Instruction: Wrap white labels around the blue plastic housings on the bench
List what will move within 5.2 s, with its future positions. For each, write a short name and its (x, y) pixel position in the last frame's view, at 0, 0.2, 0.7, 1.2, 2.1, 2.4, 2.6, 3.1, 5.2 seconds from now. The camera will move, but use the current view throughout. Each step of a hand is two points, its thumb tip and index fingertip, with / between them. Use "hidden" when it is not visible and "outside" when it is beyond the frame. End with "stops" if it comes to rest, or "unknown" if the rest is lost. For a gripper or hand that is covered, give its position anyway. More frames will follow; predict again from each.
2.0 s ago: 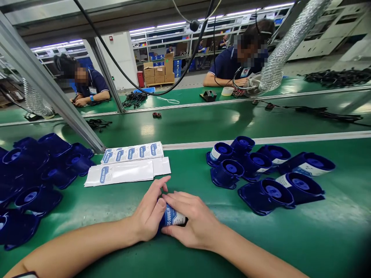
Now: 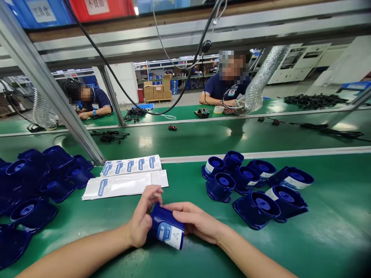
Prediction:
blue plastic housing with label: (168, 227) (167, 208) (158, 208) (163, 207) (166, 203) (168, 202) (170, 199) (188, 199) hidden
left hand: (148, 215)/(160, 188) (143, 188)/(156, 179) (150, 194)/(156, 181) (160, 202)/(154, 183) (162, 198)/(158, 179) (169, 208)/(156, 177) (176, 222)/(156, 176) (169, 208)/(177, 199) unknown
right hand: (172, 215)/(160, 209) (179, 206)/(167, 187) (170, 212)/(164, 186) (166, 210)/(168, 184) (168, 206)/(172, 180) (172, 204)/(174, 179) (176, 197)/(177, 176) (182, 200)/(179, 181) outside

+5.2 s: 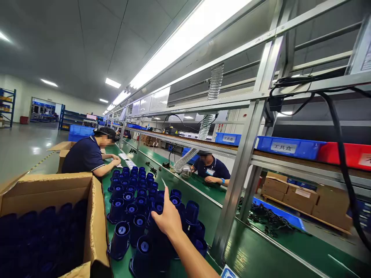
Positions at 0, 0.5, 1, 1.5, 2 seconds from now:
white and blue label: (229, 273) outside hidden hidden hidden

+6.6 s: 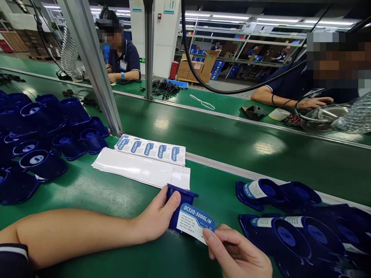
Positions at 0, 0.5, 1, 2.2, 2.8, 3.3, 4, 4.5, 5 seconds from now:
blue plastic housing: (180, 207) (180, 207) (179, 207) (190, 223) (188, 223) (187, 209) (187, 214) (188, 218) (189, 223)
white and blue label: hidden hidden hidden (197, 241) (194, 241) (199, 220) (194, 214) (194, 220) (194, 224)
left hand: (180, 189)/(182, 183) (180, 189)/(183, 183) (179, 189)/(183, 184) (185, 212)/(188, 206) (184, 213)/(186, 207) (178, 201)/(179, 183) (187, 228)/(184, 200) (186, 235)/(192, 207) (189, 240)/(191, 212)

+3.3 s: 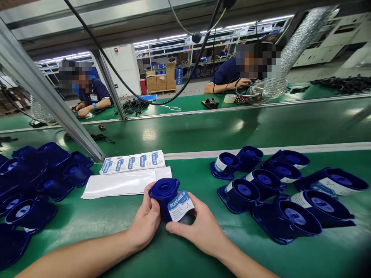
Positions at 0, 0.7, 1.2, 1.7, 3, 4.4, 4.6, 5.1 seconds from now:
blue plastic housing: (168, 201) (172, 206) (172, 209) (172, 212) (172, 217) (171, 221) (172, 223) (172, 224)
white and blue label: (180, 206) (177, 204) (177, 208) (177, 211) (177, 219) (176, 225) (177, 227) (176, 229)
left hand: (155, 196)/(160, 182) (174, 218)/(168, 195) (172, 223)/(172, 198) (175, 225)/(172, 202) (178, 231)/(173, 210) (179, 230)/(177, 210) (180, 231)/(179, 212) (175, 206)/(177, 196)
right hand: (168, 225)/(173, 198) (175, 221)/(176, 199) (176, 224)/(178, 204) (176, 226)/(178, 206) (176, 233)/(180, 212) (178, 222)/(180, 217) (177, 224)/(179, 215) (174, 220)/(178, 215)

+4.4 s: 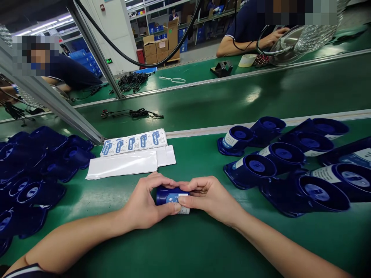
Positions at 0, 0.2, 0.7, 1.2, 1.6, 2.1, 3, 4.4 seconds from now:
blue plastic housing: (173, 199) (173, 201) (174, 202) (175, 204) (174, 210) (173, 208) (174, 210) (167, 188)
white and blue label: (177, 203) (178, 205) (177, 206) (177, 204) (176, 214) (176, 210) (177, 216) (159, 195)
left hand: (181, 208)/(179, 188) (181, 208)/(181, 191) (176, 185)/(179, 175) (167, 189)/(175, 176) (167, 195)/(177, 179) (164, 195)/(174, 177) (167, 200)/(177, 180) (159, 184)/(164, 164)
right hand: (179, 201)/(182, 195) (178, 202)/(181, 193) (175, 199)/(180, 194) (168, 219)/(175, 198) (166, 201)/(173, 199) (164, 218)/(163, 201) (179, 205)/(174, 187) (165, 199)/(170, 165)

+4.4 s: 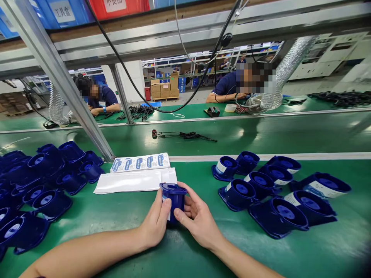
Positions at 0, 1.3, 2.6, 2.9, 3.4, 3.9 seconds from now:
white and blue label: (166, 208) (172, 210) (173, 212) (173, 210) (171, 209) (177, 202)
left hand: (168, 197)/(170, 183) (176, 203)/(175, 191) (178, 209)/(173, 194) (175, 198)/(175, 190) (179, 203)/(173, 187) (183, 223)/(169, 177)
right hand: (174, 209)/(176, 184) (180, 207)/(178, 184) (179, 210)/(178, 184) (180, 207)/(177, 183) (179, 206)/(177, 182) (185, 199)/(180, 179)

